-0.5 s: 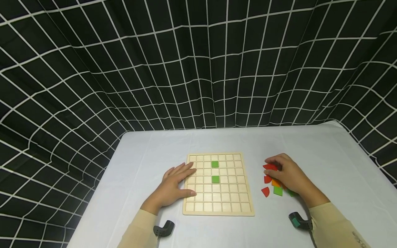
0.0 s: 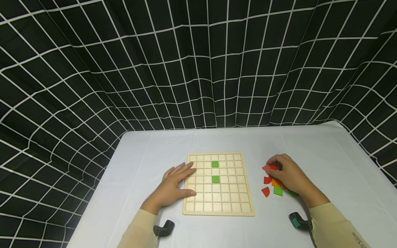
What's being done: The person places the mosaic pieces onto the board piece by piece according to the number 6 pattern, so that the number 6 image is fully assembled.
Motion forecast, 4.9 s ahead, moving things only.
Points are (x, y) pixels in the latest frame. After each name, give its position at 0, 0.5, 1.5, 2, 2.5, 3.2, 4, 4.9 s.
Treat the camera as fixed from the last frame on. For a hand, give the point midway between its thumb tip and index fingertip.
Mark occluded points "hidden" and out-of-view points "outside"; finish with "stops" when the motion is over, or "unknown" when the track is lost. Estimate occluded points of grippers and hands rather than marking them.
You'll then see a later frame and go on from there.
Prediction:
red quarter-circle tile: (266, 167) (267, 166) (268, 160) (268, 163) (267, 162) (265, 161) (256, 167) (245, 171)
right hand: (269, 168) (269, 167) (274, 159) (271, 163) (269, 161) (267, 160) (260, 165) (249, 169)

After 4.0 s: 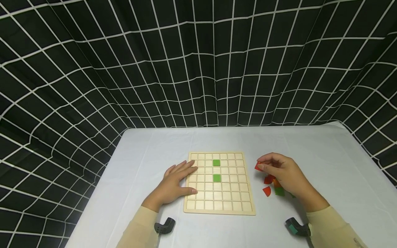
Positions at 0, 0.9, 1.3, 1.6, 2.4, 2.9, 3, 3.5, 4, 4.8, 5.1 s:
red quarter-circle tile: (259, 167) (247, 170) (239, 172) (234, 171) (225, 172) (226, 176) stops
right hand: (262, 165) (251, 168) (243, 171) (237, 168) (229, 171) (229, 174) (229, 174) (229, 175) (228, 177) (228, 174) (230, 170)

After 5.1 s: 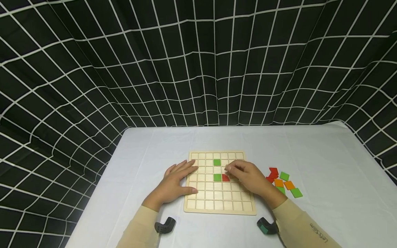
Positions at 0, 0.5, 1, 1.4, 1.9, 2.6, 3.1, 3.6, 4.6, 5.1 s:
right hand: (231, 170) (235, 162) (241, 158) (249, 155) (270, 145) (286, 144) (293, 151) (291, 157) (286, 173) (289, 175)

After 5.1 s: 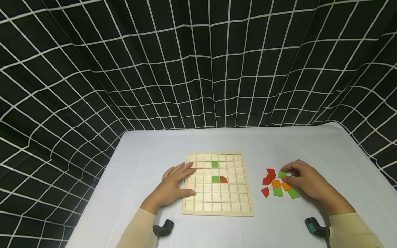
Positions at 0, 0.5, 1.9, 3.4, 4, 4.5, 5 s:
green square tile: (283, 175) (284, 173) (283, 167) (256, 176) (246, 183) (233, 191) (222, 193)
right hand: (286, 175) (285, 174) (287, 165) (262, 174) (251, 182) (238, 189) (227, 193)

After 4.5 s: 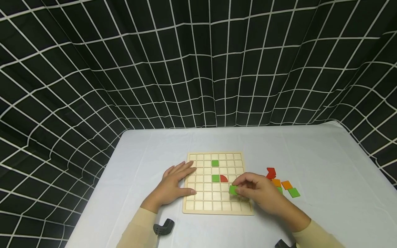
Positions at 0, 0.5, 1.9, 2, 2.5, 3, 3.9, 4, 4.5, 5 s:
green square tile: (233, 190) (222, 192) (216, 196) stops
right hand: (239, 189) (227, 192) (220, 195) (220, 194) (221, 194) (221, 193) (223, 189) (223, 189) (237, 174) (248, 164)

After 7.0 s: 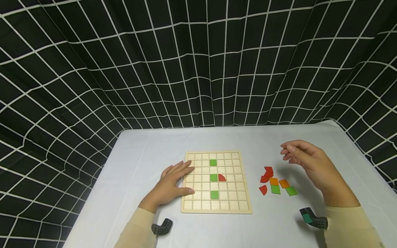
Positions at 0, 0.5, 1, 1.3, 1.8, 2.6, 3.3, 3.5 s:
orange square tile: (284, 184) (284, 184) (284, 184) (284, 182) (284, 176) (286, 173) (288, 164) (290, 160)
right hand: (288, 147) (289, 156) (283, 174) (281, 177) (286, 175) (287, 174) (293, 161) (294, 158)

